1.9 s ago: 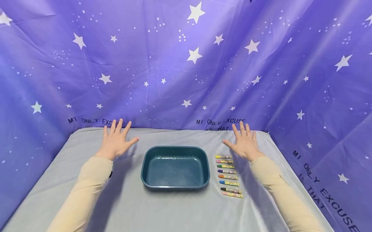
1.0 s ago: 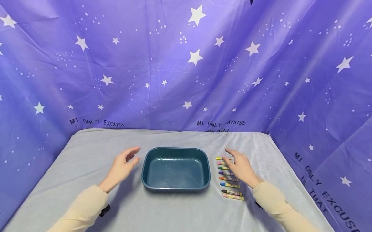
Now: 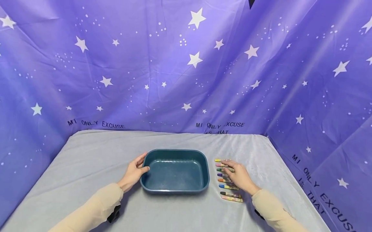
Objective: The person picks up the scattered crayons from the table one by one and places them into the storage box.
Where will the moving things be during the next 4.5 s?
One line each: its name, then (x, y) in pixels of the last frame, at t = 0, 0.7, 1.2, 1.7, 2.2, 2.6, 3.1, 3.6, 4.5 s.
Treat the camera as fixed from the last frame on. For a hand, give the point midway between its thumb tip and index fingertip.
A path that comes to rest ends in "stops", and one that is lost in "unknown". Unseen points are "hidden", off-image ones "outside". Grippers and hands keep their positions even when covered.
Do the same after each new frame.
yellow crayon: (223, 161) (223, 161) (222, 160) (222, 159) (222, 154) (216, 148) (203, 148) (187, 153) (179, 157)
right hand: (225, 166) (227, 153) (226, 160) (225, 159) (225, 155) (219, 148) (206, 148) (190, 154) (181, 157)

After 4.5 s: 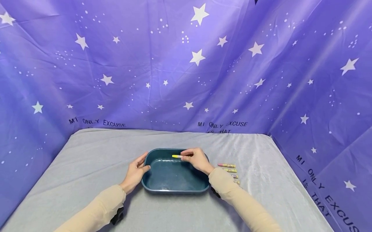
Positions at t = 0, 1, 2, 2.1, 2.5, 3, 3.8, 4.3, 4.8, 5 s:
yellow crayon: (181, 157) (183, 165) stops
pink crayon: (227, 166) (227, 166) (227, 166) (227, 166) (227, 166) (227, 166) (227, 166) (227, 164) (225, 158) (221, 155)
right hand: (183, 157) (184, 158) (196, 151) (203, 149) (223, 152) (231, 161) (229, 166) (229, 165) (227, 158) (224, 156)

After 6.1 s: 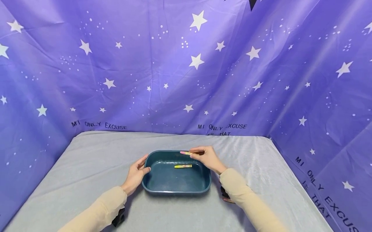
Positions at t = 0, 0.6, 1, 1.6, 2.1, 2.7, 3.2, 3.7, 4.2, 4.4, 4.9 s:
pink crayon: (189, 153) (182, 155) (183, 158) (182, 164) stops
green crayon: (228, 172) (228, 172) (228, 172) (228, 172) (228, 172) (228, 172) (228, 172) (228, 172) (227, 172) (227, 171) (226, 164)
right hand: (192, 154) (184, 156) (185, 159) (185, 156) (191, 155) (219, 157) (232, 163) (233, 171) (230, 172) (229, 171) (228, 165)

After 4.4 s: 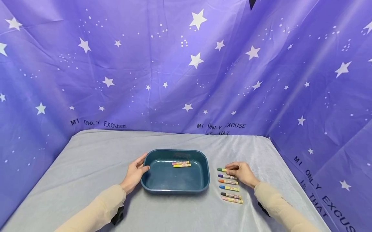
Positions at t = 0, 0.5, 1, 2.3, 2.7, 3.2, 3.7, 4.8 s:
green crayon: (226, 170) (224, 163) (213, 154) (182, 160) (182, 166) (183, 174) stops
right hand: (228, 170) (227, 164) (216, 155) (184, 160) (184, 166) (183, 165) (182, 162) (223, 161)

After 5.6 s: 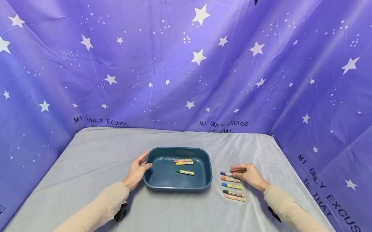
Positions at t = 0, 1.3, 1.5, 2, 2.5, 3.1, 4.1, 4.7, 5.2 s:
purple crayon: (229, 174) (228, 168) (225, 162) (211, 154) (192, 153) (182, 159) (183, 166) stops
right hand: (235, 173) (233, 170) (230, 165) (215, 155) (196, 154) (186, 161) (187, 162) (186, 156) (196, 156)

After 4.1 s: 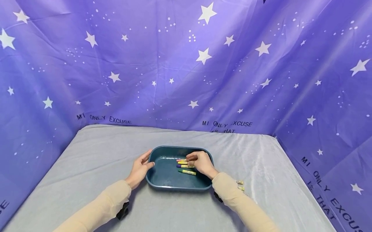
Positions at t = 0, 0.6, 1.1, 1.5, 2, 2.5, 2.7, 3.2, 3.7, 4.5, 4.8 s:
right hand: (189, 162) (189, 156) (199, 156) (220, 159) (231, 167) (232, 173) (232, 174) (233, 177) stops

